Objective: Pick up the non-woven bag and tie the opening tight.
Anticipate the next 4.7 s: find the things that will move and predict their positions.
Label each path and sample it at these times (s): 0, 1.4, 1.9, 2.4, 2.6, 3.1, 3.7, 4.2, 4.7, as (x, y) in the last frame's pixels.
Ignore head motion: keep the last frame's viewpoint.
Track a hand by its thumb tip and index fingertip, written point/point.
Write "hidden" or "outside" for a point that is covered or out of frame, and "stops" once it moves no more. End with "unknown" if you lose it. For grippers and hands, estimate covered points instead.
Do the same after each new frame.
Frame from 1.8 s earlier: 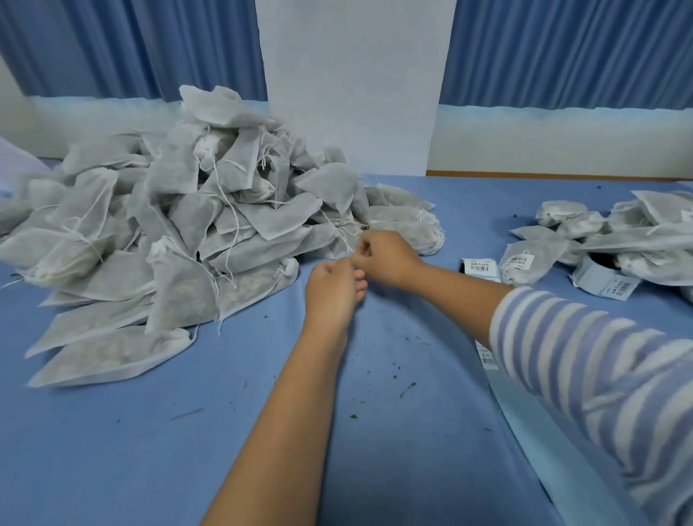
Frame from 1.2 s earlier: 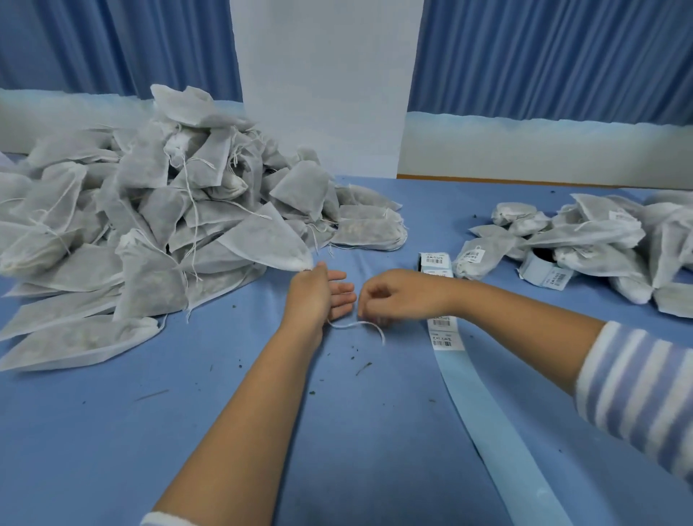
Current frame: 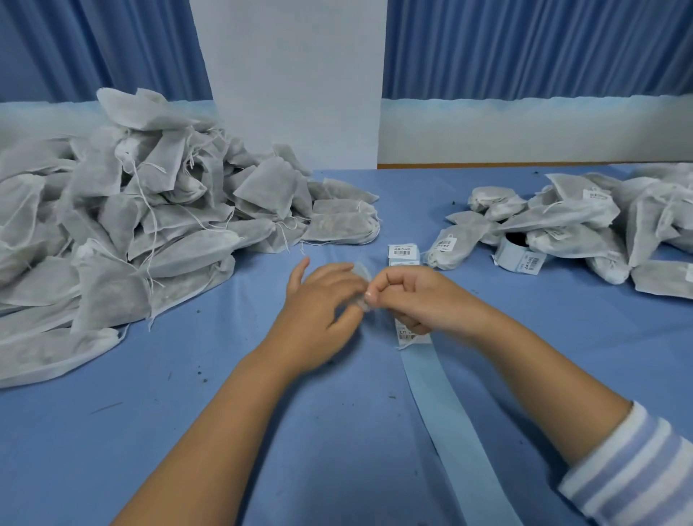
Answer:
white non-woven drawstring bag: (360, 284) (338, 312) (344, 321) (349, 326) (349, 324) (352, 325) (359, 338) (354, 338) (353, 331)
left hand: (358, 298)/(371, 297) (345, 275)/(356, 292) (355, 287)/(363, 302) (382, 289)/(374, 299) (366, 284)/(375, 294) (358, 286)/(366, 299) (372, 305)/(383, 321) (378, 300)/(371, 316) (362, 294)/(373, 307)
right hand: (368, 299)/(371, 304) (382, 282)/(380, 279) (359, 298)/(356, 297) (382, 283)/(379, 289) (370, 293)/(374, 286) (362, 297)/(367, 298) (374, 269)/(358, 276) (366, 295)/(365, 262) (371, 302)/(384, 291)

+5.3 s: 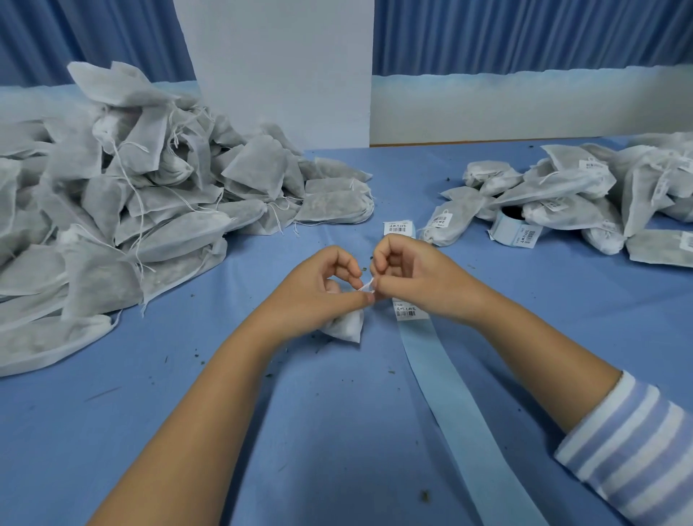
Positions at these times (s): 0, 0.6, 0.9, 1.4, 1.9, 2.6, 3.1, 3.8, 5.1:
white non-woven drawstring bag: (344, 322) (326, 312) (331, 303) (337, 291) (341, 323) (338, 312) (339, 313) (340, 318) (329, 318)
left hand: (374, 295)/(361, 279) (345, 282)/(342, 289) (352, 272)/(356, 277) (349, 251)/(356, 241) (364, 286)/(374, 305) (352, 275)/(358, 274) (358, 277)/(356, 265) (369, 287)/(340, 266) (350, 283)/(352, 300)
right hand: (374, 287)/(381, 273) (406, 265)/(394, 247) (363, 293)/(350, 280) (361, 284)/(354, 285) (363, 275)/(348, 264) (355, 278)/(348, 276) (363, 274)/(363, 280) (365, 284)/(347, 264) (371, 287)/(355, 287)

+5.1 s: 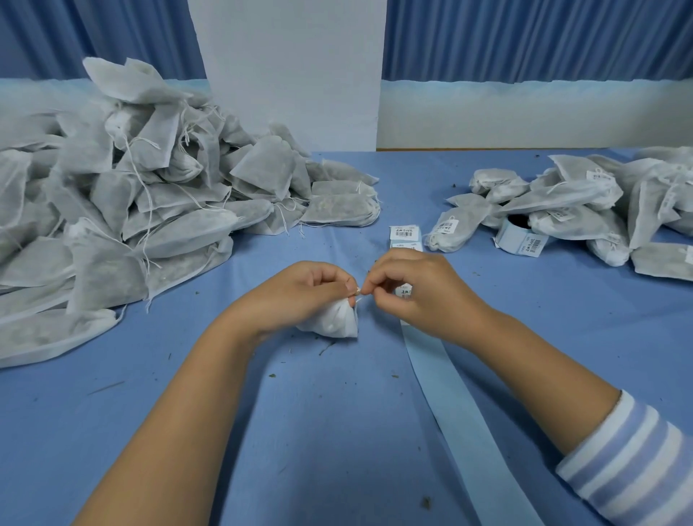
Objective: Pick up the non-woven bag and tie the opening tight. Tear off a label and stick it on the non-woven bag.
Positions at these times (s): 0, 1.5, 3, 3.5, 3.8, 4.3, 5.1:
white non-woven drawstring bag: (334, 320) (340, 318) (346, 334) (358, 293) (338, 264) (349, 263) (349, 270)
left hand: (356, 286)/(358, 302) (351, 289)/(374, 288) (374, 269)/(380, 283) (364, 298)/(356, 301) (327, 238)/(331, 263) (364, 261)/(367, 267) (348, 265)/(350, 270)
right hand: (377, 290)/(361, 290) (363, 269)/(362, 269) (394, 241)/(391, 252) (431, 215)/(427, 221) (377, 251)/(375, 250) (367, 277)/(362, 273) (406, 321)/(397, 300)

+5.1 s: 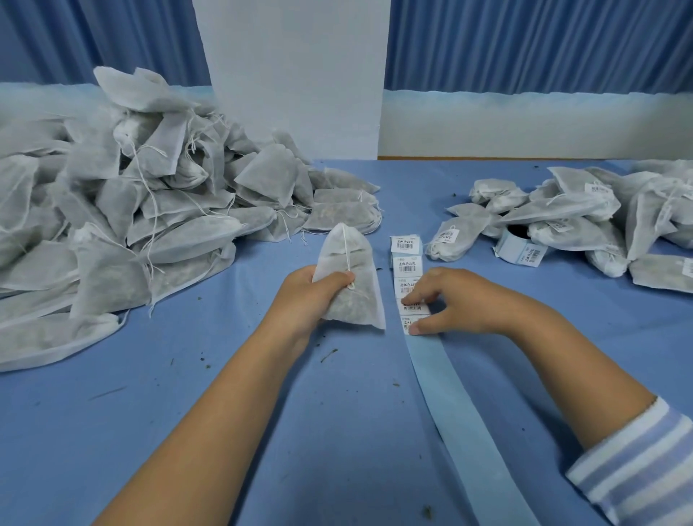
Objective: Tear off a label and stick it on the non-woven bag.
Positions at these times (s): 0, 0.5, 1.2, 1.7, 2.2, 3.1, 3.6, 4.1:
white non-woven drawstring bag: (351, 278) (353, 281) (355, 283) (359, 291) (382, 299) (381, 305) (370, 305) (377, 315)
white barcode label: (415, 323) (419, 317) (429, 319) (404, 246) (407, 221) (405, 223) (398, 280) (385, 299)
left hand: (350, 273)/(352, 277) (353, 277)/(356, 281) (355, 280)/(356, 285) (362, 287)/(359, 289) (388, 312)/(392, 288) (394, 300)/(390, 295) (370, 301)/(372, 299) (381, 314)/(383, 305)
right hand: (407, 330)/(398, 308) (409, 325)/(403, 310) (421, 308)/(426, 310) (414, 255)/(414, 242) (395, 265)/(408, 222) (385, 273)/(406, 225) (398, 263)/(399, 271) (383, 293)/(386, 286)

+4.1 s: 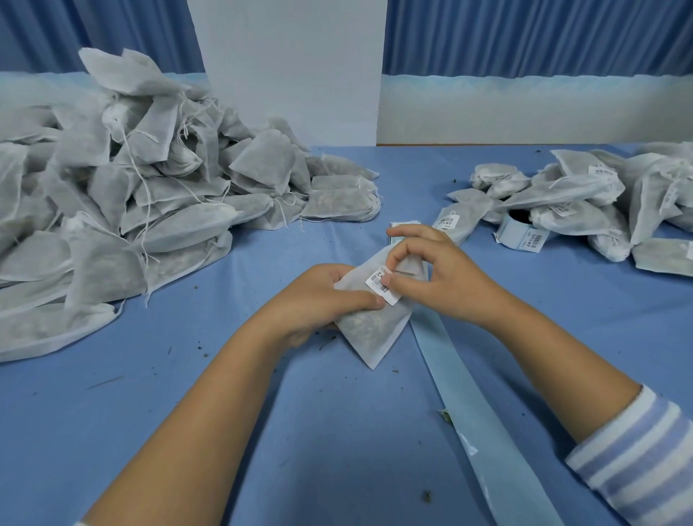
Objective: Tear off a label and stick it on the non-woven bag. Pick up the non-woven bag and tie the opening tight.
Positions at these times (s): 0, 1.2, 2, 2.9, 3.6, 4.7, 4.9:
white non-woven drawstring bag: (377, 304) (369, 269) (360, 267) (584, 177) stops
white barcode label: (383, 285) (370, 249) (356, 247) (593, 169) stops
white non-woven drawstring bag: hidden hidden hidden hidden hidden (290, 229) (278, 267)
left hand: (380, 301)/(382, 292) (358, 238)/(367, 259) (347, 247)/(355, 260) (322, 248)/(326, 252) (249, 243)/(255, 241) (341, 259)/(341, 264) (361, 274)/(365, 279)
right hand: (382, 280)/(385, 272) (377, 261)/(364, 255) (377, 254)/(385, 258) (379, 235)/(359, 232) (289, 209)/(293, 219) (420, 216)/(419, 226) (417, 217)/(411, 219)

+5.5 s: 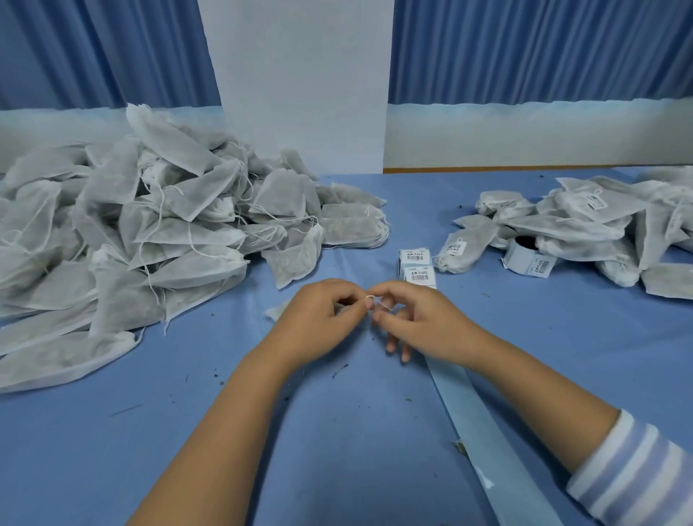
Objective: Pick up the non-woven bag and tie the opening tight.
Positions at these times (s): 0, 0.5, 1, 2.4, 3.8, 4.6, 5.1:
white non-woven drawstring bag: (279, 311) (362, 331) (356, 335) stops
left hand: (368, 302)/(371, 314) (397, 299)/(399, 299) (380, 298)/(389, 290) (372, 289)/(381, 305) (375, 289)/(379, 296) (371, 293)/(383, 307) (371, 284)/(383, 298)
right hand: (371, 309)/(360, 298) (384, 290)/(373, 291) (404, 268)/(392, 267) (381, 296)/(369, 294) (380, 296)/(378, 303) (386, 298)/(381, 292) (384, 295)/(377, 289)

